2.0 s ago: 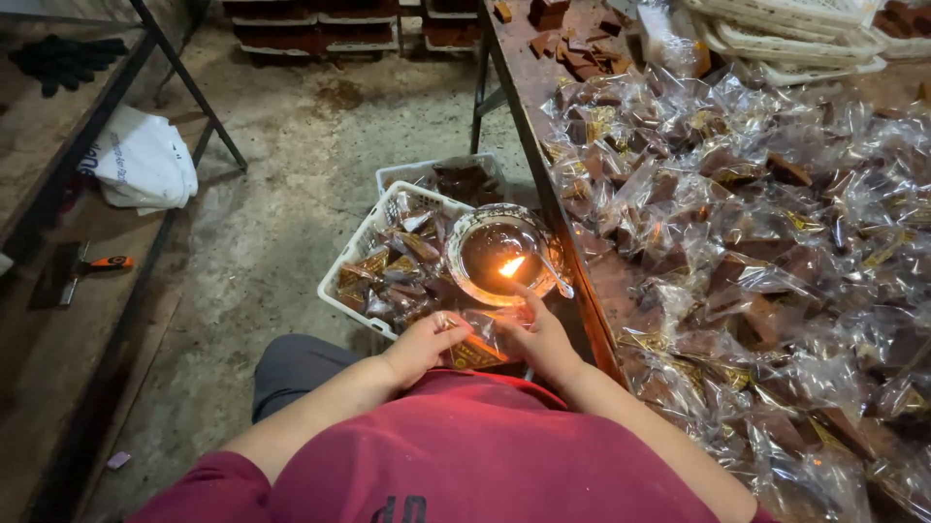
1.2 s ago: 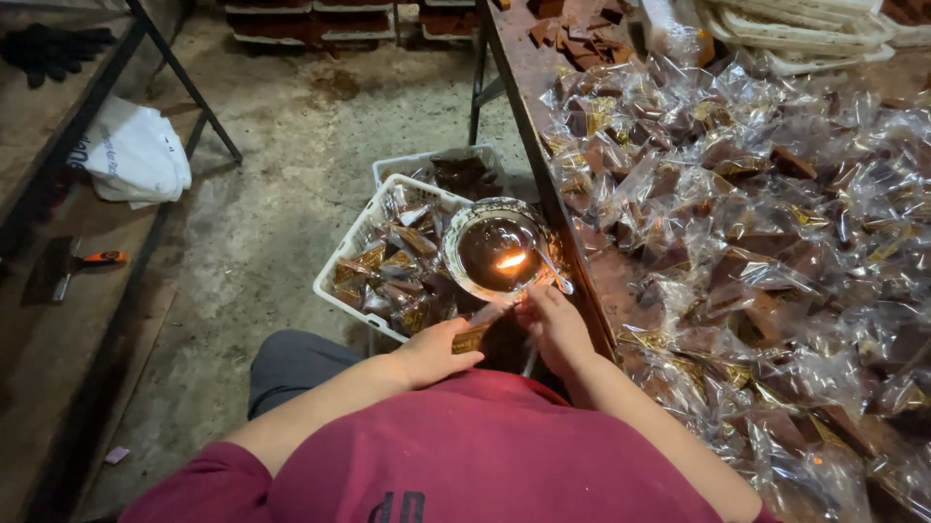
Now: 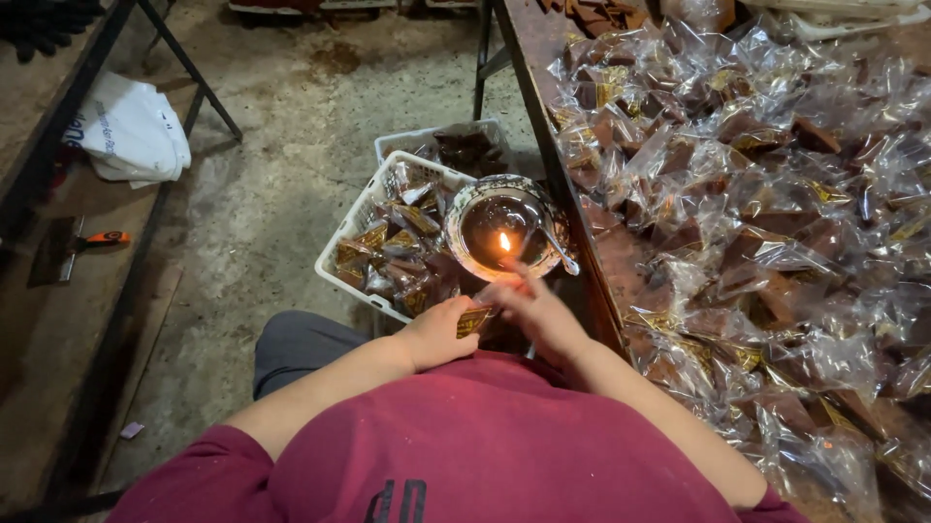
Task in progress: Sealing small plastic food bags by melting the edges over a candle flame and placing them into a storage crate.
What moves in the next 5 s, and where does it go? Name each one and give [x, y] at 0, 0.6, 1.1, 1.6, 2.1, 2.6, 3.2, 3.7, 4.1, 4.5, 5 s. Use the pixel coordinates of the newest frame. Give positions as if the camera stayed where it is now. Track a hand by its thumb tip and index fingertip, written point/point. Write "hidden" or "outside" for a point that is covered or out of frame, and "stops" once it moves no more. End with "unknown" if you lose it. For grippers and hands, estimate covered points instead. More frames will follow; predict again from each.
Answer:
clear bag of brown food with gold label: [477, 315] [474, 323] [522, 303] [520, 307] [473, 279] [472, 325] hidden hidden hidden hidden hidden
clear bag of brown food with gold label: hidden hidden hidden hidden hidden hidden [690, 256] [527, 272] [477, 311] [468, 320] [472, 308]
left hand: [482, 342]/[479, 315] [475, 297]/[492, 296] [476, 316]/[480, 313] [482, 325]/[487, 324] [463, 292]/[458, 273] [470, 314]/[461, 293] [460, 311]/[454, 300] [482, 338]/[467, 265] [482, 318]/[474, 292] [466, 301]/[459, 301] [483, 336]/[473, 315]
right hand: [498, 289]/[502, 267] [472, 326]/[482, 336] [518, 268]/[518, 279] [520, 265]/[517, 275] [494, 288]/[494, 295] [508, 280]/[506, 293] [692, 257]/[700, 259] [500, 299]/[516, 252] [489, 296]/[504, 275] [486, 305]/[492, 300] [517, 275]/[516, 258]

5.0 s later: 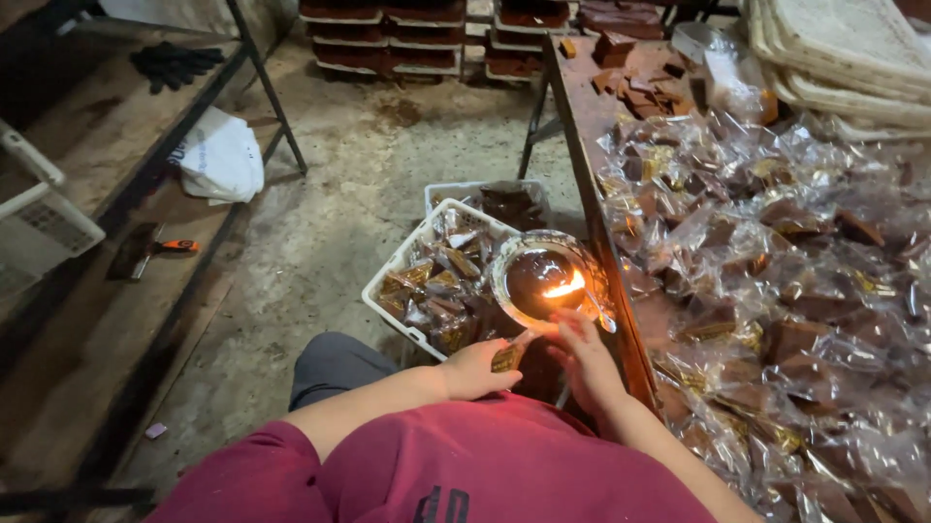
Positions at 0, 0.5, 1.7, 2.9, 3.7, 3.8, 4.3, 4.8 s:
clear bag of brown food with gold label: [512, 352] [525, 335] hidden hidden hidden hidden hidden hidden
left hand: [521, 380]/[511, 359] [528, 323]/[533, 345] [479, 333]/[458, 314] [503, 344]/[506, 334] [500, 335]/[518, 334] [501, 334]/[504, 338] [507, 344]/[499, 348] [523, 400]/[520, 356]
right hand: [560, 324]/[559, 309] [599, 314]/[591, 310] [658, 346]/[668, 339] [531, 343]/[539, 354] [522, 348]/[520, 363] [518, 350]/[507, 337] [550, 333]/[544, 316] [526, 341]/[528, 358]

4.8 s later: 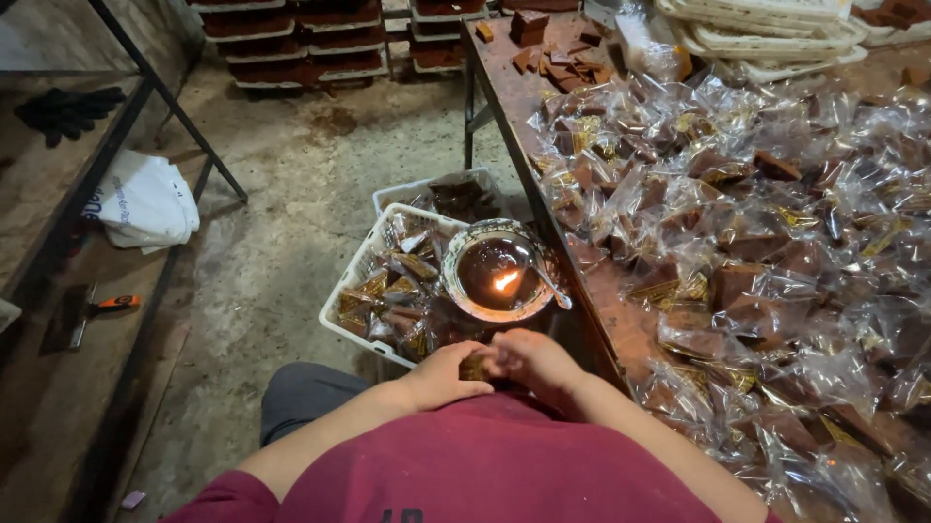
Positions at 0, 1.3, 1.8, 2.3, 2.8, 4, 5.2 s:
clear bag of brown food with gold label: [477, 365] [478, 326] [492, 342] [460, 359] hidden hidden hidden
clear bag of brown food with gold label: [695, 333] [695, 333] [695, 333] [695, 333] [698, 333] [467, 347] [479, 353]
left hand: [496, 393]/[487, 350] [481, 331]/[487, 344] [490, 357]/[491, 360] [461, 338]/[450, 327] [440, 335]/[443, 323] [472, 349]/[466, 332] [492, 377]/[482, 360]
right hand: [488, 335]/[493, 351] [550, 296]/[545, 292] [496, 324]/[497, 327] [506, 325]/[511, 338] [661, 333]/[669, 316] [487, 354]/[498, 353] [518, 311]/[513, 320]

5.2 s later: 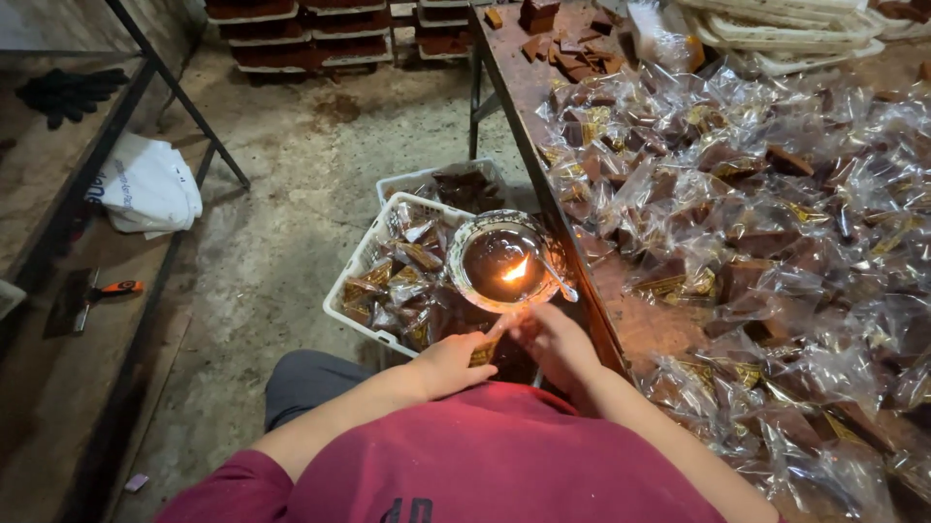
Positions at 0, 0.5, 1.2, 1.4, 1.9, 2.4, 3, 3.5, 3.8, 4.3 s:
clear bag of brown food with gold label: [486, 346] [490, 340] [480, 311] [479, 306] [485, 308] [489, 311] [489, 334] [473, 348] [415, 290] hidden
left hand: [496, 370]/[486, 352] [489, 367]/[484, 349] [479, 327]/[483, 335] [477, 324]/[484, 334] [483, 326]/[487, 339] [485, 327]/[490, 341] [496, 363]/[492, 344] [474, 341]/[475, 328] [418, 302]/[400, 288] [428, 371]/[415, 380]
right hand: [525, 304]/[519, 314] [536, 293]/[529, 283] [558, 291]/[549, 292] [557, 292]/[548, 293] [551, 293]/[541, 296] [540, 299]/[534, 298] [506, 318]/[504, 325] [502, 325]/[506, 344] [500, 331]/[504, 346] [508, 326]/[510, 338]

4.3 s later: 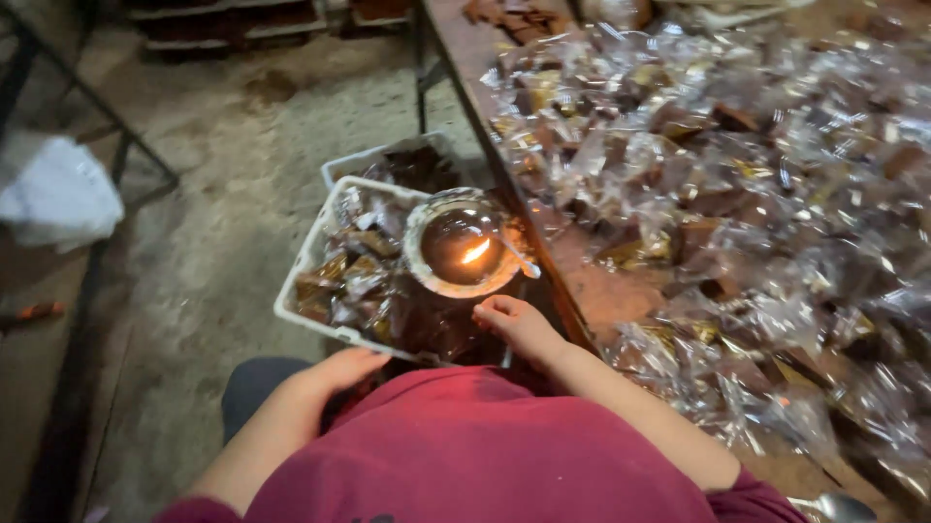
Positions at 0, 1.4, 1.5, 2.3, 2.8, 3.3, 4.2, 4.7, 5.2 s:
clear bag of brown food with gold label: hidden [614, 285] [612, 284] [465, 316] [455, 318] [450, 325] [452, 309] [456, 299] [449, 320]
left hand: [397, 362]/[385, 372] [348, 365]/[329, 381] [348, 367]/[333, 382] [437, 312]/[446, 314] [452, 324]/[446, 300] [436, 307]/[430, 308] [463, 334]/[462, 330] [459, 309]/[465, 324] [451, 315]/[436, 290]
right hand: [473, 310]/[477, 322] [616, 291]/[636, 268] [610, 290]/[633, 266] [485, 302]/[488, 253] [472, 298]/[475, 308] [481, 300]/[485, 305] [532, 254]/[524, 258] [503, 270]/[499, 270] [459, 324]/[469, 341]

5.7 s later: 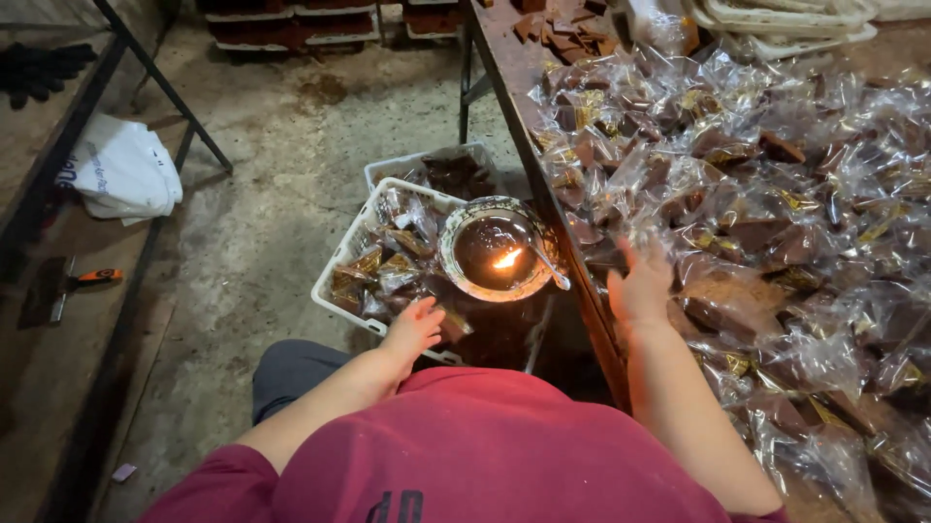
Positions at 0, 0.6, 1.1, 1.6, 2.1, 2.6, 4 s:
clear bag of brown food with gold label: [614, 261] [549, 270] [475, 324] [468, 340] [486, 346] [487, 345] [474, 318]
left hand: [444, 311]/[431, 300] [475, 330]/[466, 294] [457, 321]/[453, 303] [463, 320]/[468, 319] [471, 327]/[461, 334] [499, 367]/[492, 329] [476, 323]/[465, 294]
right hand: [607, 275]/[618, 245] [522, 286]/[552, 258] [507, 292]/[512, 299] [482, 335]/[469, 306] [504, 307]/[492, 298] [490, 319]/[493, 325] [482, 324]/[490, 333]

